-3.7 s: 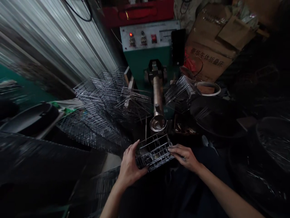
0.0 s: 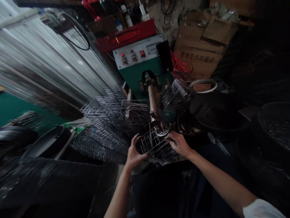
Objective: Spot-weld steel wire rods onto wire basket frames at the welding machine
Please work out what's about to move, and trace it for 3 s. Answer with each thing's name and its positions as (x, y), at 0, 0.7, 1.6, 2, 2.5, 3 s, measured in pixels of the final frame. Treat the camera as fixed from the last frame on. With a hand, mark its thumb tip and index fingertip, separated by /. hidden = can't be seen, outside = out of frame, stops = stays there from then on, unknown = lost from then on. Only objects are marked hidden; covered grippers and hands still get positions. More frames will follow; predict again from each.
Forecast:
left hand: (148, 152)/(138, 134) (148, 149)/(139, 133) (148, 150)/(139, 132) (147, 145)/(139, 129) (147, 143)/(138, 127) (147, 146)/(133, 130)
right hand: (166, 139)/(165, 141) (165, 138)/(165, 141) (168, 139)/(166, 141) (167, 133)/(165, 135) (166, 133)/(164, 134) (171, 132)/(170, 132)

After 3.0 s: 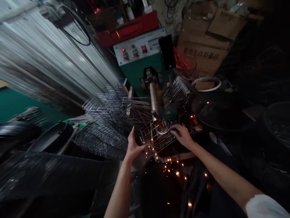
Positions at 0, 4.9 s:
left hand: (148, 144)/(134, 128) (147, 143)/(141, 147)
right hand: (172, 131)/(172, 131) (214, 151)/(219, 154)

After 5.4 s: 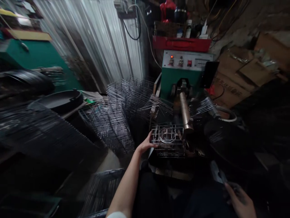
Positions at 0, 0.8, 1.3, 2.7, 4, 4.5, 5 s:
rectangular steel wire basket: (168, 140) (195, 157) (196, 157) (193, 147) (192, 143) (189, 142) (185, 145)
short steel wire rods: hidden (190, 164) (190, 162) hidden hidden hidden (218, 165)
left hand: (158, 145)/(155, 130) (182, 167)/(176, 142) (182, 167)/(177, 143) (182, 153)/(176, 134) (182, 147)/(175, 131) (181, 145)/(174, 128) (169, 165)/(162, 143)
right hand: (225, 183)/(226, 183) (193, 167)/(186, 165) (191, 168)/(184, 162) (189, 151)/(182, 149) (188, 144)/(186, 142) (187, 141)/(185, 141) (216, 162)/(216, 163)

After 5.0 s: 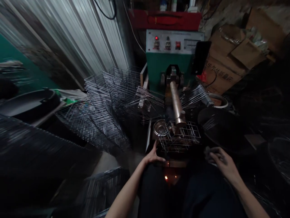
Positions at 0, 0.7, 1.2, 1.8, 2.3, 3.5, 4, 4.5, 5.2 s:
rectangular steel wire basket: (179, 137) (162, 145) (178, 145) (188, 146) (190, 144) (185, 139) (186, 135) (183, 134) (177, 136)
short steel wire rods: (212, 155) (212, 164) (176, 163) (182, 153) (182, 151) hidden hidden hidden (210, 155)
left hand: (164, 160)/(157, 138) (150, 158)/(143, 139) (164, 157)/(157, 133) (177, 157)/(170, 134) (178, 155)/(171, 132) (175, 145)/(169, 126) (176, 139)/(168, 123) (174, 137)/(168, 121) (166, 152)/(159, 134)
right hand: (210, 152)/(210, 152) (209, 162)/(203, 162) (177, 165)/(172, 165) (185, 158)/(175, 153) (184, 154)/(176, 152) (181, 143)/(175, 143) (181, 137)/(180, 137) (179, 135)/(178, 136) (206, 155)/(207, 152)

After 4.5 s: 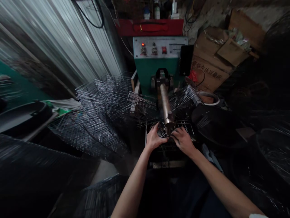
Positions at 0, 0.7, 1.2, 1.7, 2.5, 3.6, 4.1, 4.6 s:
rectangular steel wire basket: (176, 134) (172, 136) (168, 159) (181, 150) (183, 145) (183, 143) (183, 142) (179, 138)
short steel wire rods: hidden (201, 152) (166, 166) (174, 156) (176, 150) hidden hidden hidden
left hand: (167, 138)/(161, 123) (162, 154)/(155, 136) (151, 171)/(149, 144) (172, 162)/(164, 139) (174, 155)/(165, 134) (174, 153)/(164, 133) (175, 153)/(165, 134) (172, 145)/(163, 128)
right hand: (172, 135)/(170, 136) (197, 152)/(199, 150) (174, 170)/(168, 168) (178, 162)/(168, 157) (179, 154)/(170, 151) (178, 151)/(170, 151) (179, 151)/(171, 150) (174, 143)/(168, 143)

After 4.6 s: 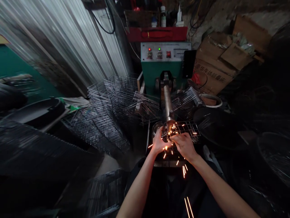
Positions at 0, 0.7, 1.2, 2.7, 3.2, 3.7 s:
left hand: (172, 142)/(164, 126) (169, 136)/(162, 121) (168, 136)/(162, 120) unknown
right hand: (175, 139)/(169, 138) (174, 132)/(172, 133) (174, 132)/(172, 134) (240, 182)/(239, 183) (201, 130)/(198, 130) (177, 115)/(177, 117)

